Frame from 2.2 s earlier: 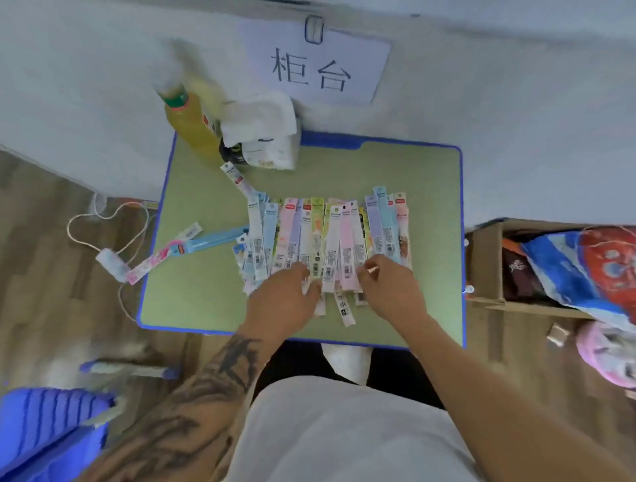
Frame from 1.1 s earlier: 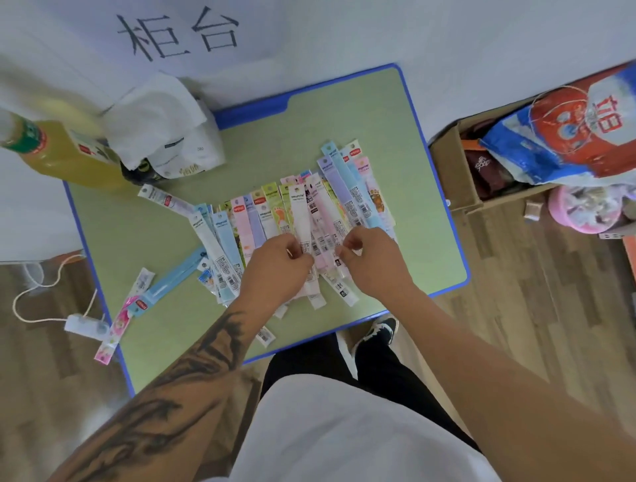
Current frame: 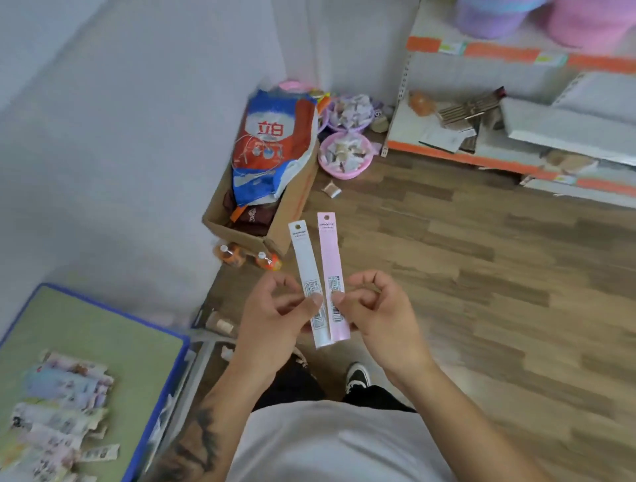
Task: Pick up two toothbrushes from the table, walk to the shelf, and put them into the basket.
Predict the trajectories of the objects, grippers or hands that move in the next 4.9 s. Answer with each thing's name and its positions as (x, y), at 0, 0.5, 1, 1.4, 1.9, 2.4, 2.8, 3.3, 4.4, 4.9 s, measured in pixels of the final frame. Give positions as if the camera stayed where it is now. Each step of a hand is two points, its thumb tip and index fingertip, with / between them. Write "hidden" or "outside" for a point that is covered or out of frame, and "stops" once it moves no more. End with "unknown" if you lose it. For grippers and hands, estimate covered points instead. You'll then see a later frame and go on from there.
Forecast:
white toothbrush pack: (309, 284) (407, 174) (429, 63) (433, 25) outside outside outside outside outside outside
pale pink toothbrush pack: (333, 276) (426, 185) (456, 67) (479, 10) outside outside outside outside outside outside
left hand: (321, 300)/(300, 292) (405, 189)/(407, 189) (427, 72)/(425, 76) (432, 33)/(436, 28) outside outside outside outside outside outside
right hand: (336, 295)/(347, 288) (425, 193)/(431, 187) (451, 72)/(453, 72) (481, 11)/(475, 15) outside outside outside outside outside outside

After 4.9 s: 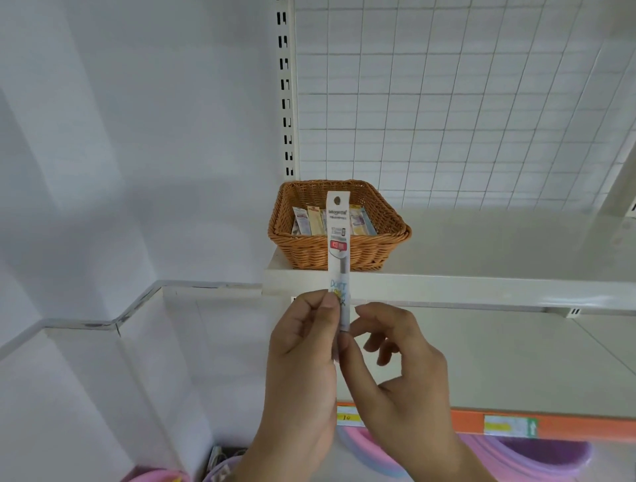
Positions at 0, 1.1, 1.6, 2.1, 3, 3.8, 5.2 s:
white toothbrush pack: (339, 270) (339, 221) (339, 221) hidden hidden hidden hidden
left hand: (330, 296)/(351, 302) (322, 337)/(295, 278) (275, 440)/(257, 373) unknown
right hand: (340, 340)/(355, 313) (351, 230)/(355, 223) (315, 423)/(326, 374) unknown

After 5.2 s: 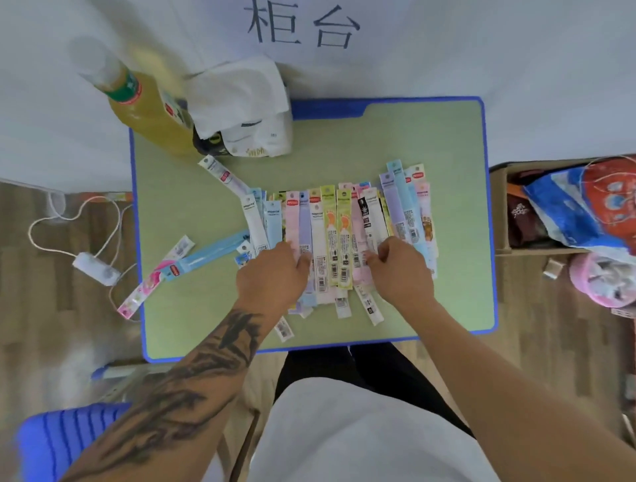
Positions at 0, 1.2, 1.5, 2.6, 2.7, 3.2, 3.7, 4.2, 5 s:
pink toothbrush pack with red logo: (292, 231) outside outside outside outside outside outside hidden hidden
black and white toothbrush pack: (372, 231) outside outside outside outside outside outside outside hidden
left hand: (304, 249)/(286, 264) outside outside outside outside outside outside unknown
right hand: (371, 253)/(381, 263) outside outside outside outside outside outside unknown

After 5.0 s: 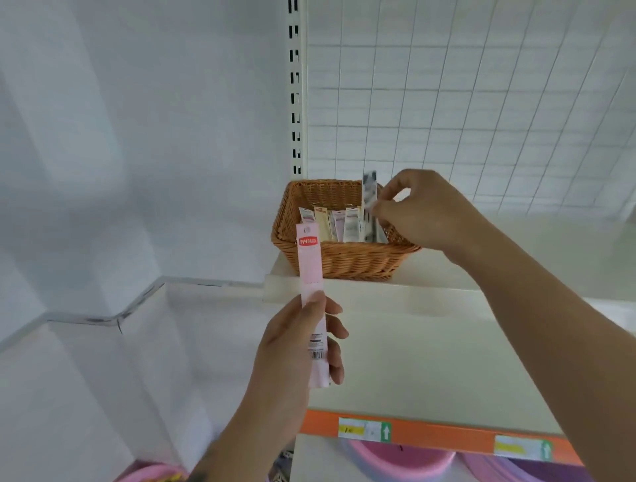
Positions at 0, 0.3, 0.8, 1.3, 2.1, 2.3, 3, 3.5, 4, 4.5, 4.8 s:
pink toothbrush pack with red logo: (313, 301) (314, 306) (349, 286) (359, 199) (324, 228) (324, 228) hidden hidden hidden hidden hidden
black and white toothbrush pack: (370, 207) (364, 225) (364, 225) (364, 225) (364, 225) (364, 225) hidden hidden hidden hidden hidden
left hand: (325, 300)/(343, 315) (308, 288)/(347, 320) (346, 298)/(365, 300) (327, 341)/(311, 283) (326, 353)/(310, 290) (330, 374)/(312, 305) outside unknown
right hand: (372, 200)/(376, 201) (389, 218)/(383, 224) (348, 338)/(357, 311) (366, 235)/(378, 206) (372, 245)/(371, 239) (365, 310)/(371, 272) outside unknown

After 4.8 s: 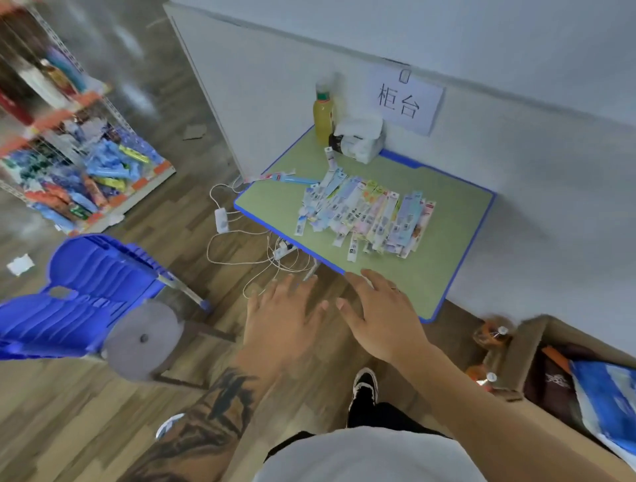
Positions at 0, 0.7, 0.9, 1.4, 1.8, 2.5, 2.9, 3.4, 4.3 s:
green toothbrush pack with orange footprint: hidden (360, 201) (360, 201) (367, 190) (375, 193) (413, 240) (505, 447) outside hidden
pale lavender-white toothbrush pack: hidden (389, 209) (389, 209) (389, 205) (389, 202) (422, 268) outside outside hidden
left hand: (325, 299)/(314, 274) (358, 226)/(350, 212) (358, 215)/(349, 211) (368, 203)/(353, 203) (369, 202)/(358, 203) (418, 246)/(399, 242) (514, 459)/(503, 459) outside unknown
right hand: (342, 297)/(348, 271) (370, 231)/(377, 218) (376, 219)/(387, 214) (378, 216)/(389, 221) (385, 216)/(386, 221) (423, 264)/(425, 266) outside outside unknown

